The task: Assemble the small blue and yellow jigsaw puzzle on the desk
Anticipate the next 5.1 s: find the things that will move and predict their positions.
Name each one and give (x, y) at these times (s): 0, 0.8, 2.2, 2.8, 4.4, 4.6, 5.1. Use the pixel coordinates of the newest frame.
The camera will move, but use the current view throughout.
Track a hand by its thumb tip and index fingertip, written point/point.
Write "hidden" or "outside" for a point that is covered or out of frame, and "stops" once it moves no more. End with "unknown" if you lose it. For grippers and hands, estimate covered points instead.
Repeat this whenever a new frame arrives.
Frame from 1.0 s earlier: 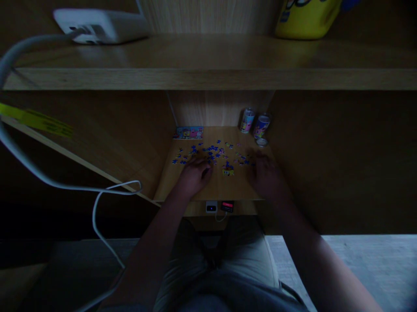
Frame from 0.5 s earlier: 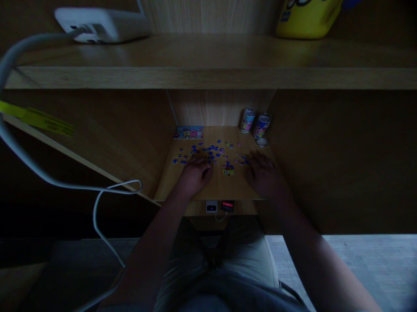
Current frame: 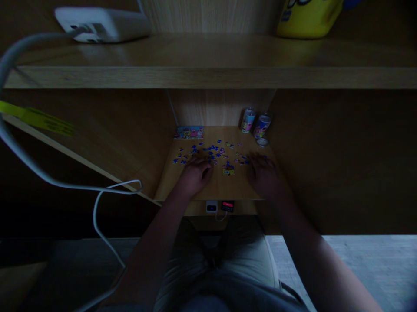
left hand: (211, 170)/(211, 173) (211, 170)/(211, 173) (218, 175)/(222, 173) (221, 180)/(230, 177) (200, 164)/(203, 161) stops
right hand: (251, 168)/(248, 157) (252, 159)/(253, 161) (231, 178)/(230, 178) (229, 179)/(228, 180) (237, 178)/(238, 179) (236, 178)/(237, 179) (232, 144)/(234, 145)

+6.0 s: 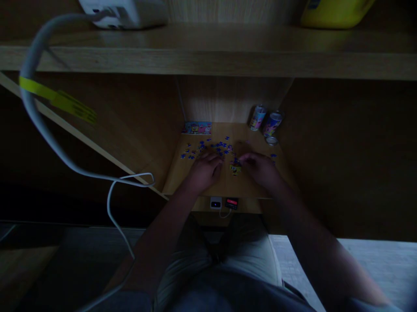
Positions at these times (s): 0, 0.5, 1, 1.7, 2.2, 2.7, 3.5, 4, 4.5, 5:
small yellow jigsaw piece: (238, 160) (238, 172) stops
left hand: (219, 166)/(224, 166) (229, 178)/(239, 176) stops
right hand: (241, 161)/(238, 161) (241, 173)/(239, 172) stops

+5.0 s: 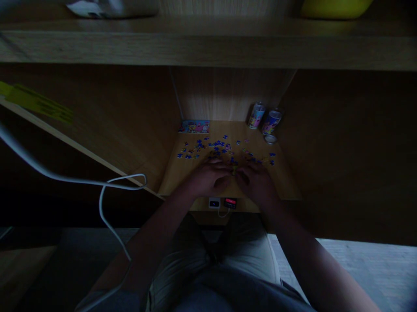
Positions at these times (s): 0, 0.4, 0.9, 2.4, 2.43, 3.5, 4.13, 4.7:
small patterned jigsaw piece: hidden hidden hidden (207, 174) (208, 174) (227, 171) (228, 170) hidden
left hand: (228, 180)/(236, 179) (212, 162)/(219, 158) (188, 152)/(192, 147) (204, 184)/(211, 176) (204, 185)/(212, 177) (226, 176)/(225, 175) (227, 175)/(228, 176) (225, 176)/(233, 175)

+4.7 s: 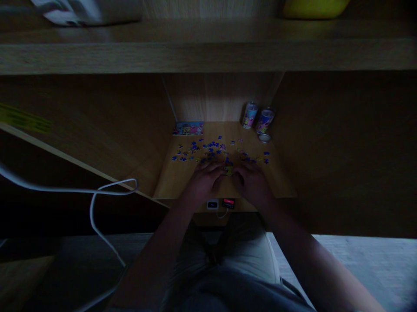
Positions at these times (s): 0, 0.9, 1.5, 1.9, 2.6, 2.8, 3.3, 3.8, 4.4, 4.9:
small dark jigsaw piece: (210, 168) (210, 168) (210, 168) (210, 168) (210, 168) (210, 168) (209, 167) (209, 165) (217, 164) (225, 171)
left hand: (220, 177)/(228, 176) (226, 182)/(230, 178) (200, 167)/(206, 161) (203, 166)/(208, 163) (207, 168)/(208, 166) (205, 167)/(208, 167) (209, 168)/(209, 167) (208, 168)/(208, 168) (214, 171)/(218, 168) (223, 180)/(230, 175)
right hand: (237, 174)/(233, 175) (234, 186)/(232, 188) (234, 184)/(233, 186) (234, 184)/(233, 187) (234, 184)/(233, 186) (234, 184)/(233, 186) (234, 184)/(233, 186) (235, 183)/(234, 185) (270, 160)/(268, 155) (268, 154)/(268, 156)

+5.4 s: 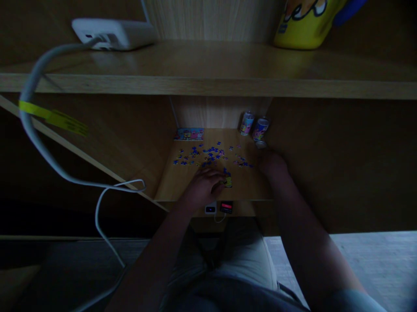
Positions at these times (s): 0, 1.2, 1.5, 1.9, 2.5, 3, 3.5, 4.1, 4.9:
small blue jigsaw piece: (262, 159) (262, 159) (262, 159) (262, 159) (262, 159) hidden hidden (256, 161) (228, 167)
right hand: (261, 158)/(262, 159) (235, 167)/(231, 166) (232, 168)/(228, 167) (231, 171)/(228, 171) (230, 171)/(228, 172) (247, 160)/(245, 162) unknown

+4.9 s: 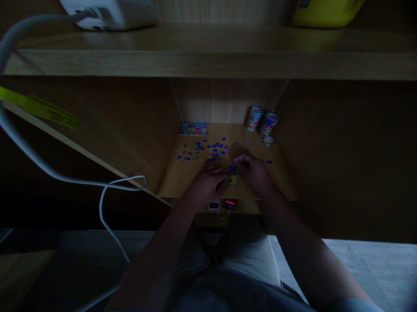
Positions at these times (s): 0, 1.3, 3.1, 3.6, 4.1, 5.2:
right hand: (236, 162)/(234, 163) (236, 163)/(235, 165) (252, 160)/(250, 160) (251, 161)/(250, 159) (247, 161)/(247, 160) (249, 162)/(251, 161)

